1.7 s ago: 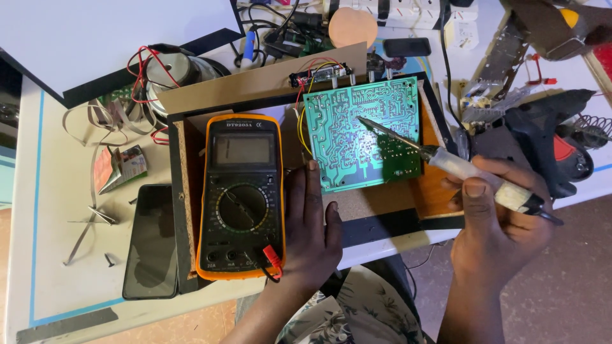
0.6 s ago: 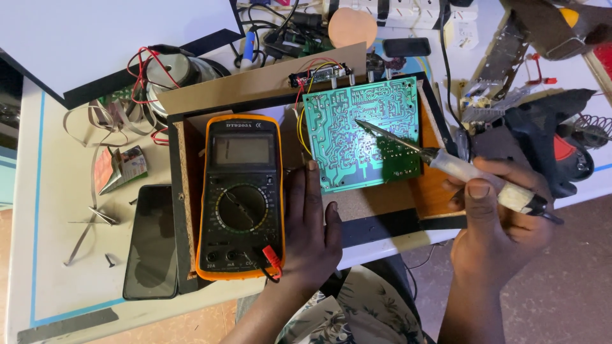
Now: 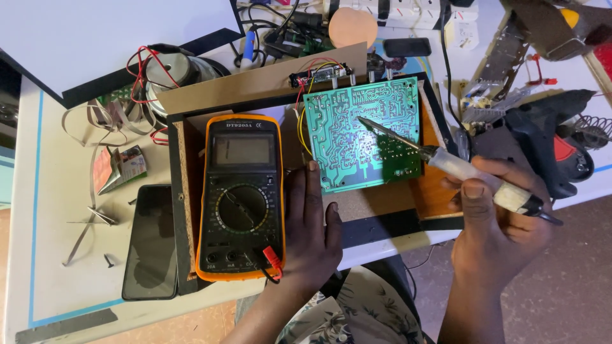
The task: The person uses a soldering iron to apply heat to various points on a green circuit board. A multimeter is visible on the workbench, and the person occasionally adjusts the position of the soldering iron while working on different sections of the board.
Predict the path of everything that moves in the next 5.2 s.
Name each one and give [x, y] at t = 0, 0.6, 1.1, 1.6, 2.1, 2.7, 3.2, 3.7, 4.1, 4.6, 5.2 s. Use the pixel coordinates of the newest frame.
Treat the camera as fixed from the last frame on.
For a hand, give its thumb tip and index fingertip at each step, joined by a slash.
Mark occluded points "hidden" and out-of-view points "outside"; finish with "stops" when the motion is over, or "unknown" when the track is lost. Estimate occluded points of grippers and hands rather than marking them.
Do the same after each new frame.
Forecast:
right hand: [473, 183]/[482, 164] [470, 182]/[478, 164] [472, 183]/[477, 166] [470, 181]/[477, 164] [471, 182]/[476, 164] [455, 186]/[472, 169] [454, 185]/[469, 170] [458, 189]/[473, 167] [459, 185]/[475, 167] stops

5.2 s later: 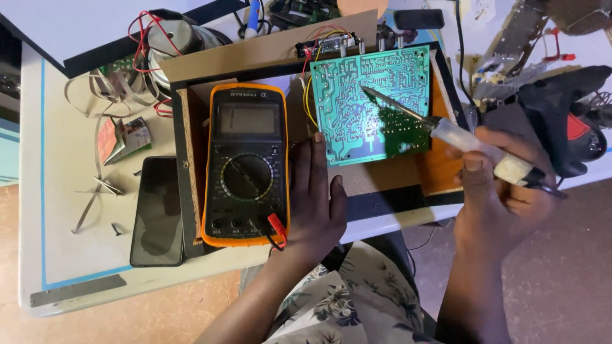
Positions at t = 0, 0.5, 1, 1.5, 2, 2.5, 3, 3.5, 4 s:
soldering iron with translucent white handle: [455, 136] [458, 138] [457, 142] [467, 132] [434, 123] [427, 122] [424, 115] stops
left hand: [337, 178]/[320, 135] [335, 182]/[318, 141] [337, 185]/[318, 140] [342, 183]/[321, 138] [336, 173]/[318, 136] [331, 183]/[317, 137] [337, 176]/[318, 165] [330, 173]/[323, 129] [331, 178]/[319, 130]
right hand: [471, 155]/[484, 134] [473, 155]/[485, 138] [472, 163]/[484, 143] [488, 150]/[500, 129] [455, 138]/[473, 115] [442, 137]/[467, 117] [441, 137]/[463, 114] [442, 130]/[458, 110] [445, 130]/[460, 108]

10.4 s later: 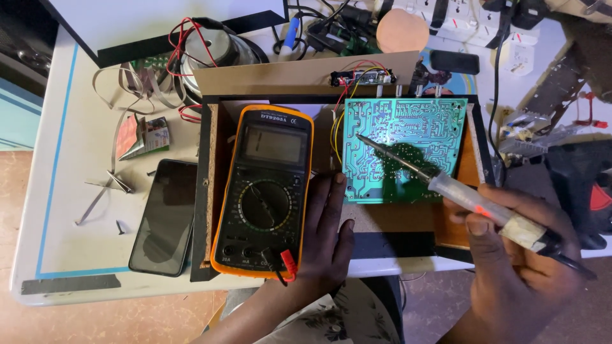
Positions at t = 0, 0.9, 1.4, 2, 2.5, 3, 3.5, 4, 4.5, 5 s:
soldering iron with translucent white handle: [451, 189] [448, 191] [447, 191] [451, 191] [453, 188] [454, 189] [450, 192] [440, 204] stops
right hand: [474, 211]/[489, 190] [472, 215]/[486, 195] [471, 217]/[488, 196] [475, 215]/[489, 197] [477, 208]/[493, 190] [478, 211]/[493, 189] [469, 213]/[491, 195] [454, 223]/[475, 214] [463, 220]/[481, 205] [461, 218]/[479, 205]

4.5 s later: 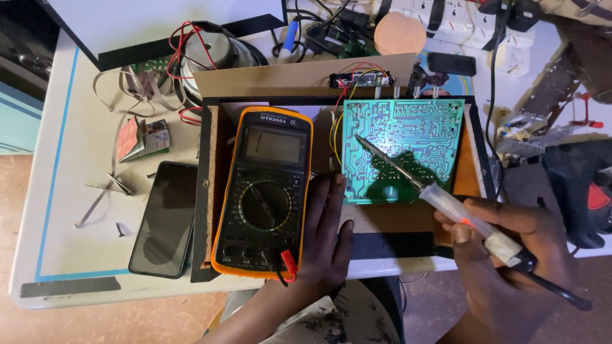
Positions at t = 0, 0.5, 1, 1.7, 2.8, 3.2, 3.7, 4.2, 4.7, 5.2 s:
soldering iron with translucent white handle: [441, 201] [440, 200] [442, 201] [439, 201] [437, 203] [437, 204] [434, 205] [429, 208] [434, 204] [435, 205]
right hand: [461, 219]/[479, 204] [459, 217]/[476, 204] [462, 217]/[479, 208] [458, 221]/[473, 209] [454, 217]/[466, 209] [455, 220]/[468, 208] [451, 226]/[463, 212] [440, 232]/[450, 219] [452, 225]/[467, 209] [452, 222]/[465, 208]

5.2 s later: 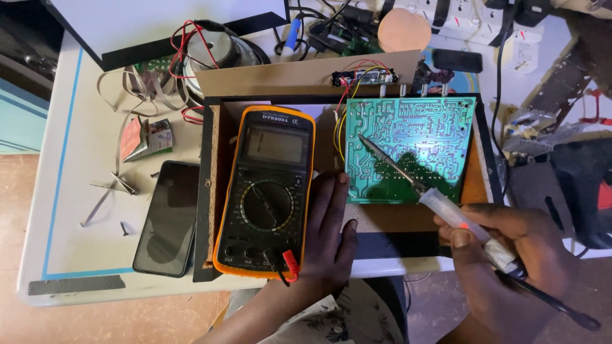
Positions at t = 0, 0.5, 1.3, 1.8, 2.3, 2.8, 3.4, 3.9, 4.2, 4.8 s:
right hand: [458, 223]/[471, 209] [454, 220]/[480, 210] [459, 222]/[478, 213] [464, 230]/[487, 220] [465, 228]/[485, 221] stops

